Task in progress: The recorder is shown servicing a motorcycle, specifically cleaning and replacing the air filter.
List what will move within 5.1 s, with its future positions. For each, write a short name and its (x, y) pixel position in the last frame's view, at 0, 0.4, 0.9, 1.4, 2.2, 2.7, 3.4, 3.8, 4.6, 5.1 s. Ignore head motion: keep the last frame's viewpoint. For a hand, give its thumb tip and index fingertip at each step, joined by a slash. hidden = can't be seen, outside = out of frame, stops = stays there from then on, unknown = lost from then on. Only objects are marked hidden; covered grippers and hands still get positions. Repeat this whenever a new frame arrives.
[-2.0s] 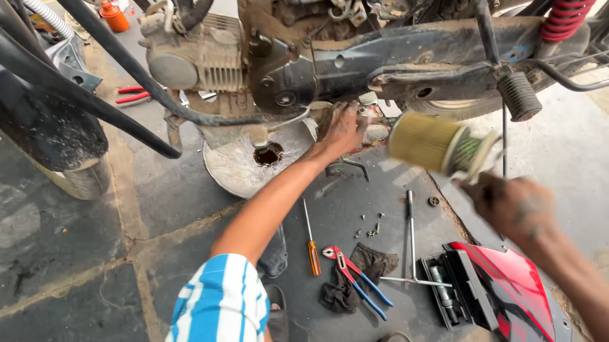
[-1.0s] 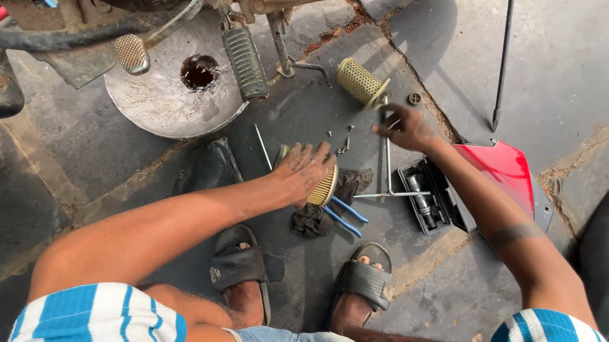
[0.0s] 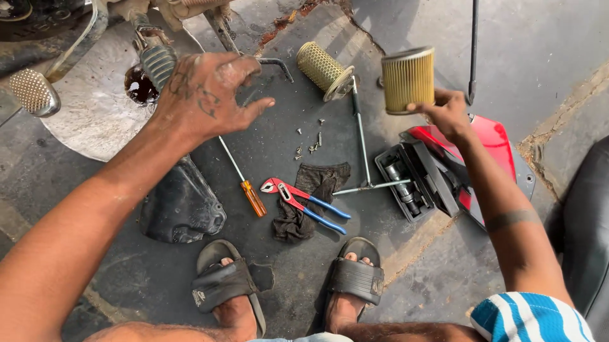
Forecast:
yellow pleated cylindrical air filter: (408, 82) (396, 104) (433, 150) (460, 278) (413, 272) (465, 295) (469, 304) (447, 288) (443, 295) (448, 294)
left hand: (268, 104)/(257, 69) (266, 110)/(252, 83) (283, 136)/(263, 97) (229, 93)/(201, 89) (338, 269)/(343, 251) (283, 247)/(288, 225) (286, 242)/(288, 223) (283, 244)/(289, 226) (284, 243)/(291, 224) (287, 247)/(293, 229)
right hand: (409, 114)/(414, 98) (407, 124)/(414, 115) (465, 167)/(441, 161) (447, 305)/(488, 279) (389, 290)/(428, 272) (448, 297)/(483, 308) (440, 297)/(491, 314) (422, 292)/(466, 297) (450, 314)/(470, 322) (444, 301)/(482, 311)

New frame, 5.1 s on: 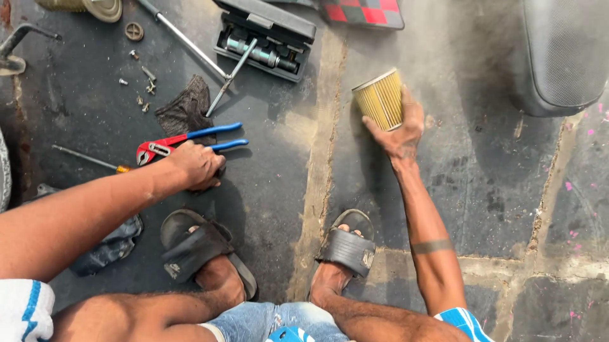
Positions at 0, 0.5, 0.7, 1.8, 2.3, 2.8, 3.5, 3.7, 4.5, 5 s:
yellow pleated cylindrical air filter: (381, 101) (376, 105) (370, 111) (408, 94) (371, 108) (390, 107) (366, 121) (365, 112) (271, 75) (269, 116)
left hand: (220, 183)/(214, 165) (217, 185)/(211, 166) (216, 182)/(212, 163) (214, 184)/(209, 164) (214, 186)/(209, 168) (211, 188)/(205, 168) (217, 179)/(212, 158) (220, 185)/(214, 162) (224, 181)/(216, 161) (262, 132)/(249, 86)
right hand: (380, 110)/(424, 87) (364, 122)/(403, 90) (380, 120)/(410, 92) (379, 123)/(428, 93) (357, 124)/(396, 97) (361, 119)/(413, 82) (378, 122)/(428, 90) (352, 114)/(381, 90) (322, 126)/(328, 73) (258, 149)/(289, 95)

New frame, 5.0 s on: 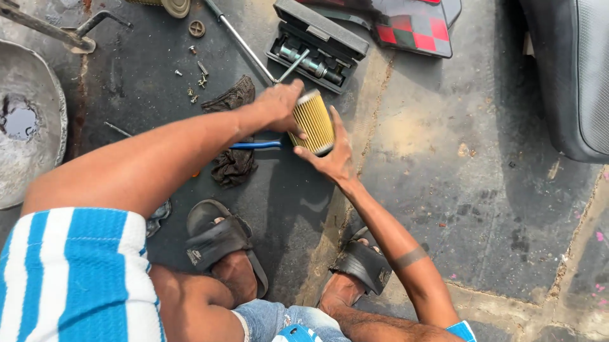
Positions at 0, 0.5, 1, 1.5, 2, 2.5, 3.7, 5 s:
yellow pleated cylindrical air filter: (310, 123) (421, 134) (421, 127) (410, 92) (402, 131) (398, 139) (403, 132) (416, 123)
left hand: (301, 137)/(294, 94) (326, 120)/(308, 111) (316, 143)/(300, 132) (303, 152)/(290, 136) (298, 159)/(284, 144) (291, 161)/(281, 142) (295, 167)/(286, 148) (282, 174)/(276, 149)
right hand: (296, 153)/(332, 106) (397, 152)/(450, 140) (406, 153)/(449, 117) (397, 126)/(440, 86) (390, 158)/(430, 131) (412, 157)/(440, 145) (390, 151)/(430, 128) (406, 141)/(448, 122)

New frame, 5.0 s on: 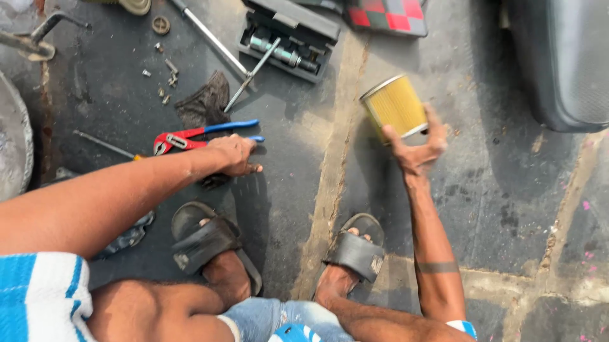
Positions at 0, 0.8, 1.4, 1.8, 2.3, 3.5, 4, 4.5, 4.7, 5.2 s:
yellow pleated cylindrical air filter: (395, 109) (360, 93) (410, 105) (402, 107) (391, 108) (397, 102) (396, 72) (389, 101) (396, 105) (412, 72)
left hand: (261, 171)/(254, 145) (257, 169)/(249, 144) (256, 171)/(246, 152) (256, 177)/(251, 152) (254, 172)/(249, 149) (257, 174)/(256, 149) (258, 170)/(254, 146) (373, 74)/(388, 50) (370, 57)/(381, 41) unknown
right hand: (386, 128)/(428, 106) (349, 113)/(389, 83) (383, 135)/(425, 105) (382, 131)/(422, 100) (426, 121)/(472, 99) (395, 117)/(422, 92) (376, 109)/(426, 69) (377, 135)/(411, 95) (386, 131)/(426, 99) (385, 99)/(440, 65)

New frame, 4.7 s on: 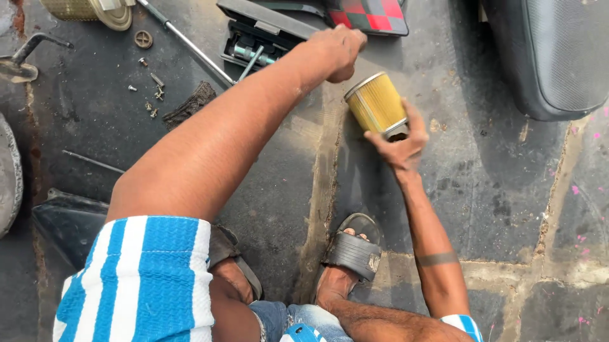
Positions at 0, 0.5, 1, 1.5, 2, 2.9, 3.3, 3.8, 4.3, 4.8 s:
yellow pleated cylindrical air filter: (377, 105) (391, 71) (371, 105) (381, 121) (393, 101) (390, 104) (375, 96) (375, 110) (389, 84) (377, 107)
right hand: (369, 132)/(405, 98) (367, 100)/(418, 63) (365, 129)/(407, 94) (422, 123)/(417, 109) (371, 123)/(411, 90) (382, 104)/(439, 78) (361, 124)/(400, 76) (361, 136)/(399, 95) (371, 113)/(417, 71) (372, 128)/(411, 95)

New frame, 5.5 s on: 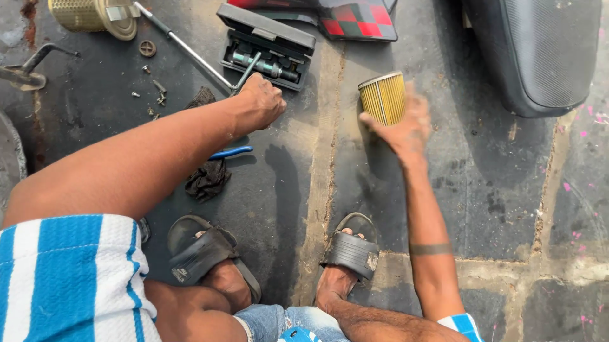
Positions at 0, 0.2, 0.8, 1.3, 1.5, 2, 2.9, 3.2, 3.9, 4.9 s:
yellow pleated cylindrical air filter: (383, 100) (390, 87) (370, 110) (402, 95) (381, 102) (363, 115) (383, 102) (385, 100) (368, 97) (340, 42)
left hand: (263, 124)/(263, 114) (269, 127)/(271, 113) (269, 124)/(273, 110) (267, 121)/(268, 112) (270, 133)/(273, 116) (269, 128)/(272, 117) (263, 138)/(266, 124) (267, 134)/(270, 118) (266, 132)/(268, 119) (308, 33)/(287, 32)
right hand: (369, 116)/(417, 81) (365, 117)/(407, 82) (364, 127)/(400, 91) (377, 117)/(427, 82) (368, 124)/(410, 91) (354, 138)/(390, 102) (364, 128)/(406, 92) (363, 130)/(403, 97) (352, 118)/(402, 77) (343, 89)/(376, 8)

